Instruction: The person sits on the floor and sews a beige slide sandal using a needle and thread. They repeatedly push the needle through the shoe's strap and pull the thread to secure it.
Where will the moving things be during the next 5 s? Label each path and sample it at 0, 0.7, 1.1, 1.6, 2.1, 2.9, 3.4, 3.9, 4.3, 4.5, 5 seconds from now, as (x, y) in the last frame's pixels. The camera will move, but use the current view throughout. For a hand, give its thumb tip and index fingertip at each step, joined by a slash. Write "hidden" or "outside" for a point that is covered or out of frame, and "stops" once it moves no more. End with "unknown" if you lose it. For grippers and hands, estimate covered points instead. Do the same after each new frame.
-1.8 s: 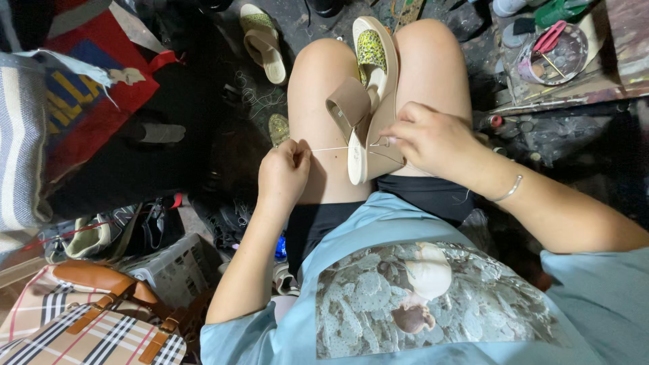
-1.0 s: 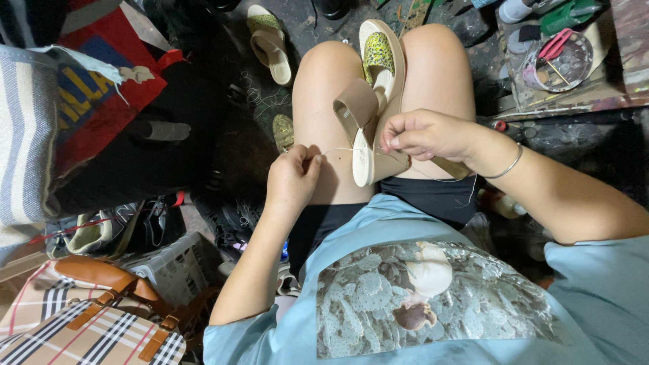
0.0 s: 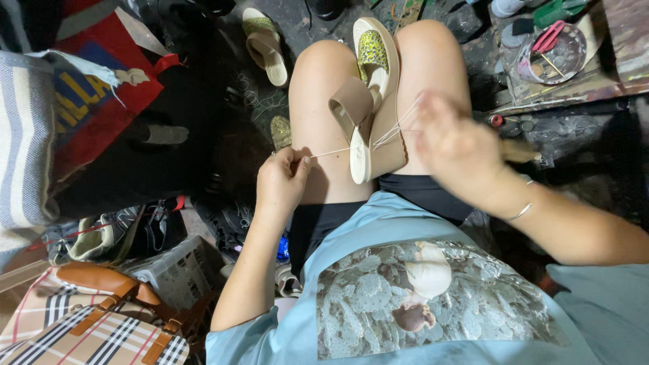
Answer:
wooden-handled stitching awl: (512, 151) (476, 162) (460, 167) (413, 153) (416, 155) (501, 122) (427, 151) (424, 155) (424, 156) (424, 158) (405, 158)
white sewing thread: (379, 141) (381, 149) (380, 151) (349, 150) (349, 152) (376, 138) (391, 131) stops
left hand: (309, 159)/(300, 162) (308, 157)/(298, 163) (311, 157)/(301, 162) (262, 147)/(257, 155) (226, 130)/(234, 140) (275, 136)/(279, 137) (356, 152)/(351, 160) (351, 155)/(355, 153) (351, 155)/(355, 155) (351, 155)/(355, 154) (350, 154)/(343, 162)
right hand: (417, 132)/(419, 101) (438, 147)/(426, 126) (416, 125)/(414, 139) (380, 86)/(380, 101) (382, 91)/(382, 110) (514, 66)/(530, 61) (426, 163)/(401, 150) (426, 166)/(400, 159) (428, 167)/(401, 158) (428, 171)/(398, 163) (411, 178)/(391, 164)

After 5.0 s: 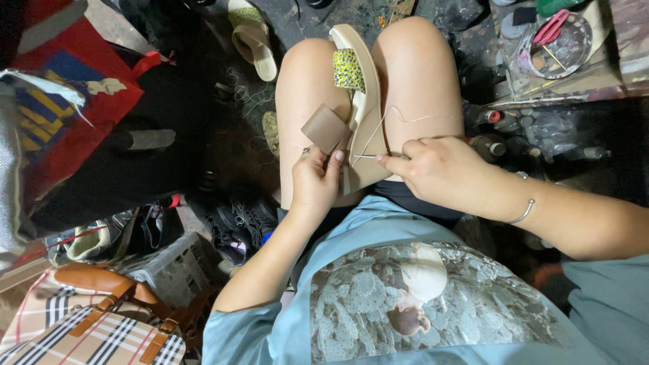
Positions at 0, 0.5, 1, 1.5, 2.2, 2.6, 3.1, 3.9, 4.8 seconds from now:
wooden-handled stitching awl: (396, 156) (383, 155) hidden hidden (451, 154) (457, 153) (465, 146) (488, 151) (478, 137)
white sewing thread: (376, 129) (376, 129) (392, 107) (385, 113) (343, 162) (347, 163) (350, 159) (375, 150) (367, 152)
left hand: (340, 152)/(334, 159) (345, 153)/(335, 157) (335, 159)/(334, 151) (316, 165)/(318, 168) (346, 163)/(340, 156) (349, 165)/(346, 163) (350, 163)/(349, 158) (361, 177)/(343, 163) (361, 174)/(344, 167)
right hand: (402, 177)/(381, 162) (394, 176)/(369, 161) (380, 156)/(377, 149) (373, 157)/(379, 151) (386, 159)/(374, 152) (385, 160)/(380, 158) (387, 158)/(382, 155) (396, 201)/(391, 147) (392, 176)/(389, 164)

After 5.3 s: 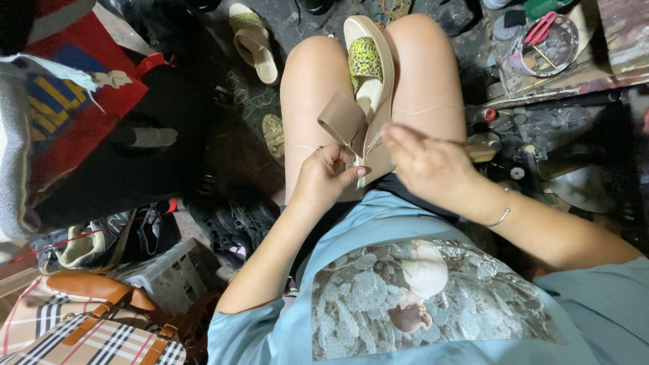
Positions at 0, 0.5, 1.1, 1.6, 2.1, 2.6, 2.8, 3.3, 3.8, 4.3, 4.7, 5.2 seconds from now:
wooden-handled stitching awl: (478, 152) (469, 152) (459, 152) (455, 156) (457, 153) (439, 150) (431, 148) (412, 145) (412, 142) (409, 146) (401, 146) (390, 145)
white sewing thread: (374, 142) (375, 153) (373, 155) (334, 148) (331, 146) (397, 137) (402, 140) (410, 101) stops
left hand: (363, 172)/(347, 164) (362, 172)/(346, 165) (329, 152)/(322, 157) (261, 125)/(271, 136) (258, 112)/(263, 123) (277, 149)/(271, 142) (355, 158)/(343, 153) (350, 155)/(347, 153) (350, 156)/(346, 154) (349, 155)/(345, 151) (348, 153)/(342, 149) (348, 152)/(341, 144)

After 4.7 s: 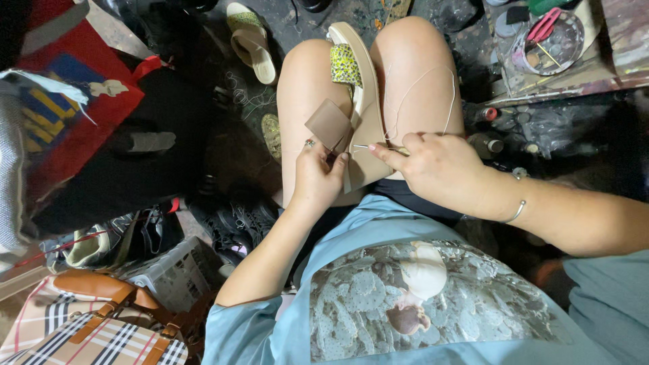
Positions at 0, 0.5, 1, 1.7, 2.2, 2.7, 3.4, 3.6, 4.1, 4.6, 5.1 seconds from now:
wooden-handled stitching awl: (396, 149) (386, 148) (410, 149) (447, 150) (439, 153) (449, 147) (451, 136) (480, 136) (482, 154) (457, 164) (457, 146)
white sewing thread: (403, 102) (403, 102) (406, 102) (397, 104) (404, 102) (347, 153) (401, 98) (365, 146) (371, 152) (363, 151) (366, 148)
left hand: (345, 156)/(339, 152) (344, 155)/(337, 147) (341, 166)/(338, 159) (337, 150)/(336, 144) (345, 152)/(345, 134) (345, 157)/(341, 147) (346, 157)/(345, 156) (343, 154)/(340, 153) (330, 150)/(326, 150) (326, 152)/(322, 150) (326, 156)/(320, 159)
right hand: (405, 166)/(374, 150) (395, 168)/(360, 148) (375, 150)/(375, 144) (375, 155)/(376, 152) (375, 152)/(369, 147) (381, 155)/(376, 151) (381, 152)/(375, 149) (398, 146)/(395, 145) (389, 205)/(405, 175) (377, 165)/(385, 159) (381, 144)/(382, 137)

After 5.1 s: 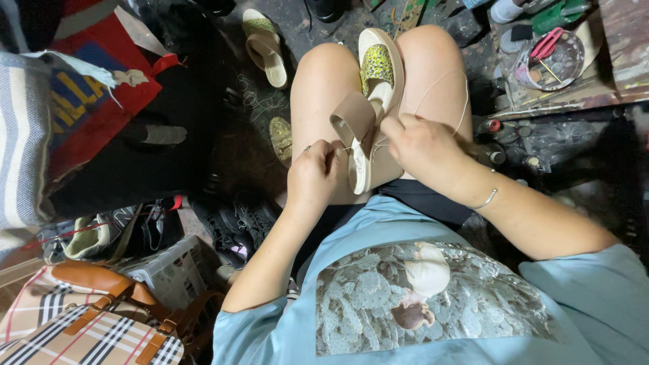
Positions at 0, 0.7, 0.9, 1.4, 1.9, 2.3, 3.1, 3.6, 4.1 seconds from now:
wooden-handled stitching awl: (467, 148) (465, 139) (472, 142) (492, 151) (464, 150) (459, 150) (466, 120) (425, 140) (423, 140)
white sewing thread: (378, 146) (377, 145) (395, 132) (384, 145) (328, 134) (317, 131) (403, 138) (317, 138) (317, 138)
left hand: (339, 152)/(332, 155) (339, 153)/(334, 152) (338, 155)/(335, 154) (342, 151)/(332, 156) (264, 114)/(271, 125) (245, 88)/(254, 104) (323, 148)/(319, 145) (365, 152)/(355, 145) (367, 153)/(356, 146)
right hand: (393, 143)/(394, 136) (390, 151)/(397, 146) (542, 61)/(545, 55) (402, 153)/(399, 136) (391, 138)/(391, 133) (385, 141)/(388, 142) (444, 111)/(460, 88) (431, 153)/(404, 139) (428, 153)/(401, 139)

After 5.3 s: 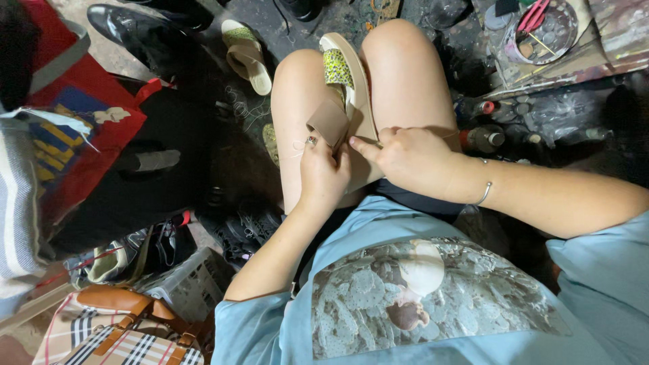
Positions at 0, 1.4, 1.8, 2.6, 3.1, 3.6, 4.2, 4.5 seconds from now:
beige wedge sandal with yellow patterned strap: (353, 112) (349, 116) (350, 112) (350, 110) (350, 114) (351, 116) (357, 116) (352, 133)
wooden-handled stitching awl: (373, 142) (443, 136) (438, 137) (435, 153) (449, 143) (457, 138) (468, 154) (452, 164)
white sewing thread: (297, 149) (336, 155) (356, 160) (347, 155) (359, 155) (357, 153) (370, 146) (362, 153)
left hand: (344, 147)/(341, 129) (325, 147)/(327, 147) (336, 150)/(334, 142) (337, 150)/(339, 142) (341, 155)/(337, 151) (340, 155)/(340, 145) (335, 145)/(328, 142) (329, 155)/(322, 152)
right hand: (385, 159)/(355, 142) (373, 144)/(373, 144) (370, 146)/(371, 147) (369, 147)/(364, 143) (373, 147)/(367, 144) (378, 148)/(374, 146) (369, 183)/(367, 126) (363, 189)/(361, 123)

